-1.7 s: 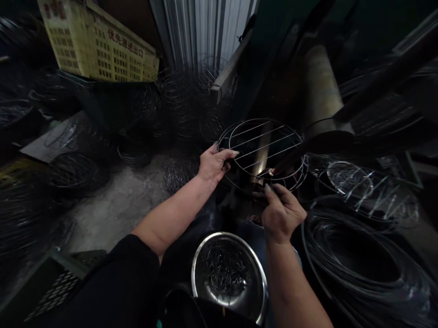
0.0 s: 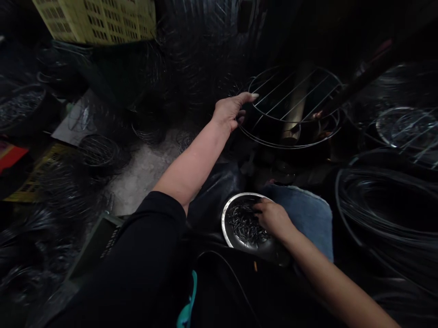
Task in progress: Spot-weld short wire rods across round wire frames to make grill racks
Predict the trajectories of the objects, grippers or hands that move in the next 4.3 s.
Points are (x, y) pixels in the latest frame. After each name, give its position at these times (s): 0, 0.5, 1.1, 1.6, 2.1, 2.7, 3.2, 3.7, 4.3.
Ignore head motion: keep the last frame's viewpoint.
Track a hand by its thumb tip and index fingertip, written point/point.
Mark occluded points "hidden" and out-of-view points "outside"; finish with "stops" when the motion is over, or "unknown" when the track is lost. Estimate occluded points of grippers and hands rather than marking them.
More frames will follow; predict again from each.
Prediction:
round wire grill rack: (291, 106) (290, 108) (292, 110) (297, 110) (297, 102) (300, 96) (301, 96) (298, 102) (289, 99)
short wire rods: hidden hidden (311, 222) (314, 159) (301, 139) (302, 132) (305, 127) (327, 134) (295, 130)
left hand: (259, 92)/(243, 94) (258, 95)/(245, 97) (256, 112)/(240, 112) (267, 111)/(247, 111) (271, 108)/(248, 108) (274, 102)/(250, 104) (273, 98)/(252, 102) (268, 93)/(249, 99) (258, 103)/(239, 105)
right hand: (258, 213)/(250, 214) (237, 208)/(230, 205) (313, 222)/(304, 217) (316, 160)/(311, 158) (302, 140)/(301, 141) (305, 136)/(304, 138) (310, 130)/(305, 132) (323, 136)/(313, 136) (297, 130)/(291, 131)

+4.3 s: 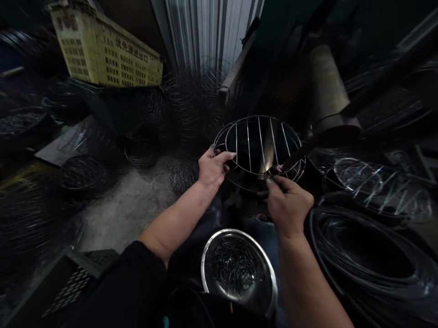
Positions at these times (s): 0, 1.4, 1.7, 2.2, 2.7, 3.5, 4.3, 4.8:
round wire grill rack: (260, 153) (267, 149) (266, 152) (267, 155) (268, 157) (268, 161) stops
short wire rods: hidden hidden hidden hidden hidden (285, 276) (297, 268) (298, 266)
left hand: (236, 153)/(222, 152) (243, 149)/(230, 146) stops
right hand: (268, 178)/(265, 177) (275, 176)/(277, 178) (276, 176)/(277, 176) (273, 183)/(273, 181) (263, 210)/(264, 205) (286, 277)/(287, 278) (299, 274)/(299, 268) (296, 263)/(297, 263)

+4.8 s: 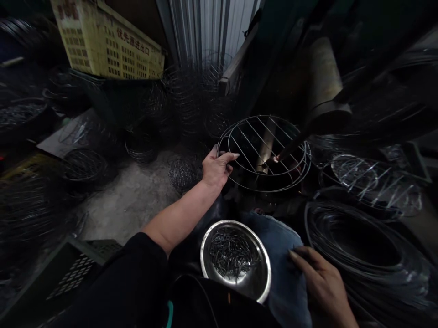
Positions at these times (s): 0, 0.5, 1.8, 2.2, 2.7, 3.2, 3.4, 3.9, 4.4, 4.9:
round wire grill rack: (264, 153) (263, 147) (265, 146) (265, 147) (264, 145) (266, 140) (265, 143) (264, 144) (261, 146) (259, 148)
short wire rods: (290, 251) (273, 172) (275, 167) (270, 179) (270, 169) (272, 164) (271, 163) hidden hidden hidden
left hand: (239, 155)/(224, 152) (240, 150)/(226, 146) (242, 141)/(229, 138) (240, 140)/(228, 134) (243, 147)/(229, 144) (244, 142)/(231, 139) stops
right hand: (289, 249)/(289, 250) (273, 174)/(271, 172) (273, 165)/(277, 167) (271, 177)/(276, 177) (270, 170)/(270, 171) (273, 166)/(272, 167) (273, 165)/(272, 165) (269, 171)/(274, 171) (264, 196)/(266, 194) (229, 240)/(222, 240)

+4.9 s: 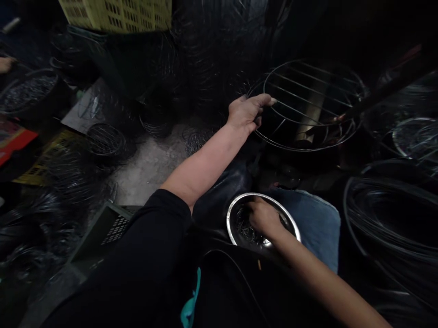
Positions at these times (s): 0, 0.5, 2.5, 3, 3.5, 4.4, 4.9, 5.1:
round wire grill rack: (308, 105) (317, 108) (318, 99) (323, 95) (322, 100) (320, 101) (321, 103) (327, 97)
short wire rods: hidden (332, 220) (317, 136) (323, 130) (326, 130) (300, 178) (321, 141) (322, 131)
left hand: (276, 96)/(256, 95) (280, 110)/(262, 107) (293, 104)/(267, 103) (293, 99)/(270, 99) (290, 100)/(269, 95) (289, 96)/(271, 85) (287, 104)/(269, 95) (291, 106)/(272, 99)
right hand: (253, 211)/(245, 210) (331, 223)/(324, 216) (320, 141)/(312, 140) (328, 134)/(321, 134) (330, 130)/(324, 134) (298, 179)/(304, 181) (318, 143)/(317, 141) (321, 133)/(319, 133)

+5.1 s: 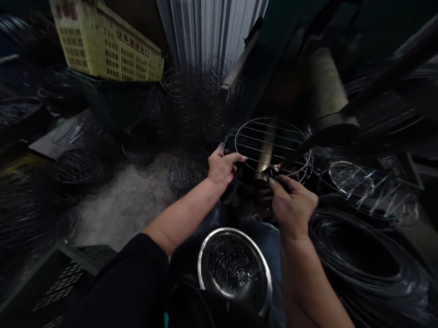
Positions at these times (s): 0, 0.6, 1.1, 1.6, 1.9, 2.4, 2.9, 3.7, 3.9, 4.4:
round wire grill rack: (268, 153) (270, 149) (271, 150) (271, 152) (271, 154) (273, 154) (267, 154) (262, 156) (261, 155) (252, 163)
short wire rods: (270, 177) (272, 177) (272, 174) (279, 179) (290, 185) (282, 183) (275, 179) hidden hidden hidden
left hand: (245, 157)/(232, 149) (248, 153)/(235, 145) (248, 152)/(237, 144) (248, 151)/(237, 144) (247, 151)/(236, 142) (247, 151)/(235, 143) (241, 151)/(229, 142) (235, 136)/(228, 139) (236, 141)/(229, 139) (232, 159)/(219, 155)
right hand: (269, 179)/(270, 177) (271, 180)/(274, 181) (272, 177)/(273, 179) (282, 180)/(283, 182) (293, 187)/(295, 184) (282, 181)/(282, 181) (277, 180)/(277, 179) (279, 181)/(278, 180) (286, 188)/(286, 186) (270, 233)/(267, 231)

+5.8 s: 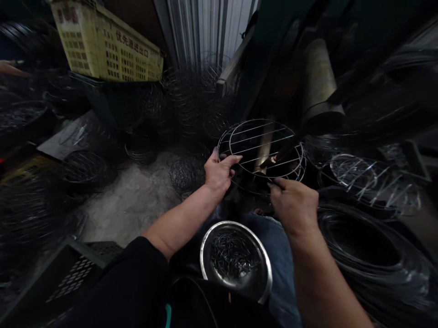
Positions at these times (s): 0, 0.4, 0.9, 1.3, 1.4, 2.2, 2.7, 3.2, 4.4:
round wire grill rack: (261, 156) (258, 146) (263, 145) (263, 145) (263, 145) (267, 148) (259, 149) (264, 154) (261, 145)
short wire rods: (270, 182) (269, 170) (271, 173) (271, 168) (271, 168) hidden hidden hidden hidden
short wire rods: hidden hidden hidden hidden hidden hidden (242, 241) (277, 185) (267, 172)
left hand: (243, 156)/(227, 151) (239, 149)/(225, 144) (243, 147)/(230, 141) (243, 143)/(230, 141) (243, 143)/(230, 141) (240, 132)/(231, 136) (235, 146)/(223, 147) (242, 154)/(227, 152) (241, 147)/(227, 144)
right hand: (274, 185)/(269, 186) (269, 173)/(271, 172) (270, 174)/(272, 175) (272, 170)/(272, 171) (272, 169)/(272, 171) (250, 213)/(247, 211) (247, 248)/(238, 246) (278, 188)/(277, 185) (271, 173)/(274, 175)

